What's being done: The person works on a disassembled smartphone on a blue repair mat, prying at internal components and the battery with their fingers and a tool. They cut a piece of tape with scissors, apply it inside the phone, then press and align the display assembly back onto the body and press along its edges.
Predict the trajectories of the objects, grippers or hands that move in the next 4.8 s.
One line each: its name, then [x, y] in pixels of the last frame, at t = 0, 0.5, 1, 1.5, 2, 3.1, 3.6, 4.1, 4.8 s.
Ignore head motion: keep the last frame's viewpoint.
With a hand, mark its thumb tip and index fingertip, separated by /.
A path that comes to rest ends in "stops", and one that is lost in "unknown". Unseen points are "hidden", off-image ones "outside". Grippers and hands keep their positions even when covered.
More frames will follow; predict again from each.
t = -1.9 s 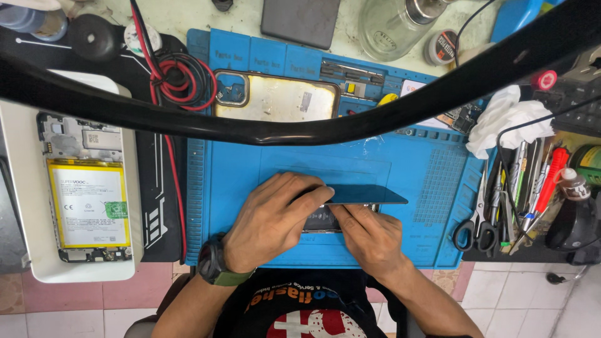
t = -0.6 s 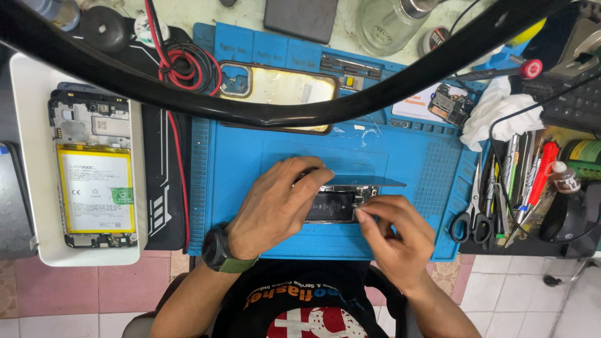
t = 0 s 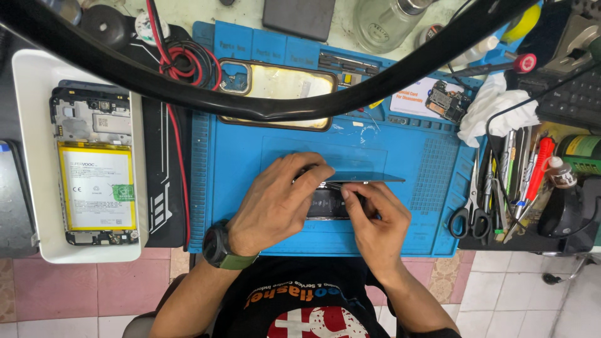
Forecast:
small metal shield plate: hidden hidden hidden hidden hidden [384, 230] [388, 222] [372, 204] [365, 189]
left hand: [305, 193]/[328, 169] [307, 192]/[327, 168] [323, 186]/[328, 165] [324, 187]/[327, 165] [321, 189]/[325, 164] [316, 185]/[320, 174] stops
right hand: [346, 193]/[350, 187] [342, 187]/[346, 181] [346, 185]/[347, 177] [344, 199]/[346, 187] [339, 196]/[347, 181] [388, 237]/[396, 230] [393, 228]/[399, 224] [379, 209]/[381, 201] [369, 192]/[370, 180]

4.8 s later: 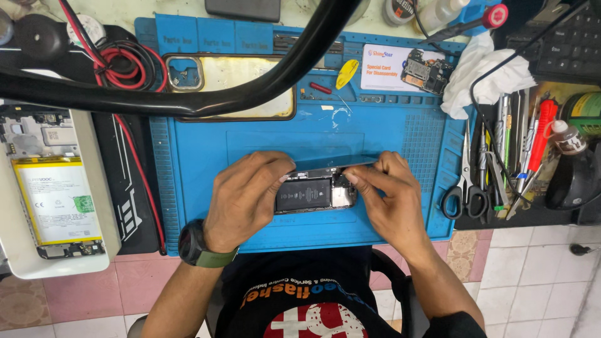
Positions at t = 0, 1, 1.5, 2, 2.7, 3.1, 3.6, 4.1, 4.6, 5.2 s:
right hand: [348, 178]/[349, 165] [343, 182]/[341, 162] [342, 189]/[346, 169] [336, 186]/[341, 166] [333, 188]/[343, 168] [337, 190]/[345, 182] [367, 203]/[353, 176] [355, 198]/[341, 174] [354, 201]/[342, 174] [349, 200]/[340, 176]

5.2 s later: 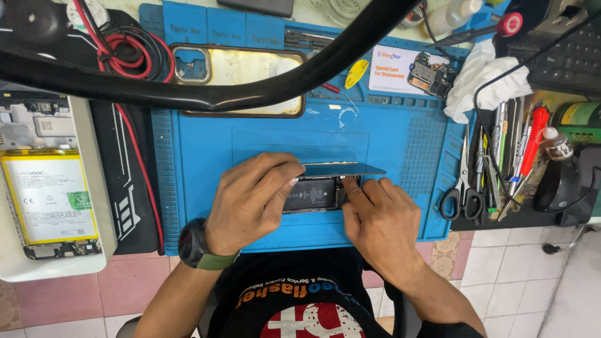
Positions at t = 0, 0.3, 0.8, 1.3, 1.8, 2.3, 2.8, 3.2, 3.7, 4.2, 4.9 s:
smartphone display assembly: [326, 170] [325, 170] [325, 170] [326, 170] [327, 168] [326, 170] [325, 167] [325, 167] [325, 164] [323, 160] [322, 156]
left hand: [295, 179]/[298, 170] [292, 180]/[297, 169] [293, 178]/[297, 169] [294, 181]/[298, 170] [301, 184]/[323, 159] [302, 185]/[324, 162] [302, 181]/[328, 159] [305, 181]/[327, 158] [301, 177]/[322, 153] [304, 167]/[317, 141] [304, 164]/[312, 142]
right hand: [352, 200]/[344, 175] [351, 198]/[344, 175] [359, 202]/[348, 175] [357, 201]/[346, 174] [351, 197]/[344, 176] [349, 202]/[344, 176] [347, 200]/[345, 172] [351, 201]/[344, 172] [392, 199]/[405, 190] [349, 205]/[351, 192] [358, 226]/[359, 212]

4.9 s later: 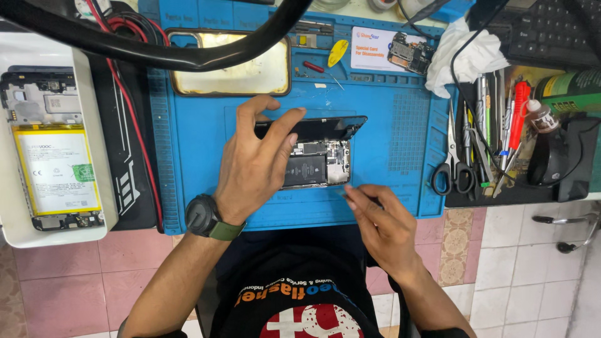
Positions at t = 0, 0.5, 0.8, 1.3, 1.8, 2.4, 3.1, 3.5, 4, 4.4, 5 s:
smartphone display assembly: [310, 129] [309, 129] [310, 129] [310, 136] [308, 144] [306, 145] [307, 145] [307, 144] [307, 141] [306, 141] [302, 137]
small metal shield plate: [348, 188] [333, 158] [334, 153] [332, 150] [331, 153] [329, 154] [331, 154] [331, 153] stops
left hand: [294, 138]/[300, 114] [294, 136]/[301, 113] [294, 138]/[300, 114] [295, 151]/[313, 128] [314, 165]/[321, 154] [318, 166]/[321, 153] [316, 167]/[321, 154] [318, 168]/[323, 155] [319, 167]/[322, 155] [318, 167]/[321, 157] [310, 169]/[320, 157]
right hand: [352, 202]/[351, 186] [337, 172]/[337, 162] [341, 168]/[340, 158] [343, 173]/[336, 157] [332, 177]/[330, 160] [334, 175]/[332, 157] [336, 176]/[336, 163] [345, 174]/[350, 176] [345, 167]/[353, 162] [374, 167]/[377, 169] [369, 166]/[373, 167]

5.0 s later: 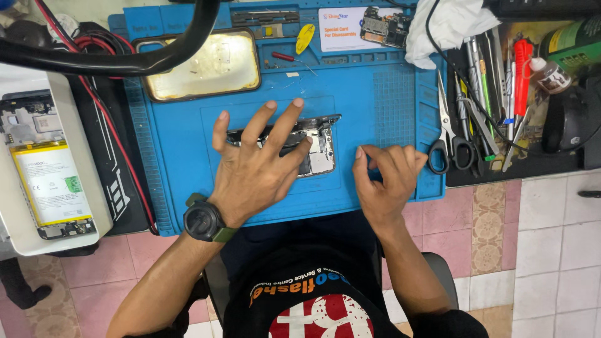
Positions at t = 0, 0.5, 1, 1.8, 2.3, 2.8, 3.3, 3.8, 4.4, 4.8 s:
right hand: [358, 151]/[361, 151] [356, 151]/[359, 152] [322, 152]/[319, 138] [338, 161]/[319, 139] [329, 155]/[325, 144] [333, 151]/[324, 138] [331, 175]/[324, 147] [319, 142]/[326, 140] [316, 142]/[323, 135] [330, 147]/[323, 134]

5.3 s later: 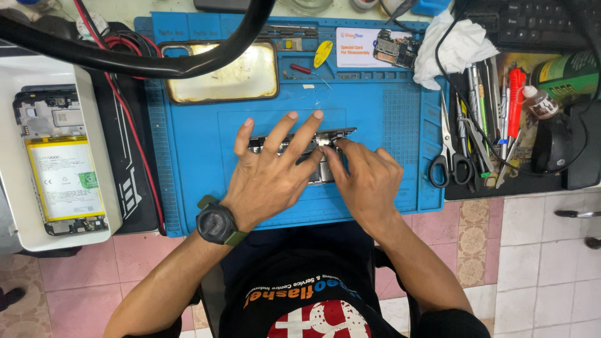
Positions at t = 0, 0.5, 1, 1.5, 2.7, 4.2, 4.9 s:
smartphone display assembly: [300, 137] [301, 137] [301, 138] [301, 138] [300, 137] [295, 137] [291, 126]
right hand: [325, 148]/[338, 145] [336, 156]/[343, 148] [332, 158]/[325, 144] [335, 155]/[338, 151] [335, 174]/[325, 152] unknown

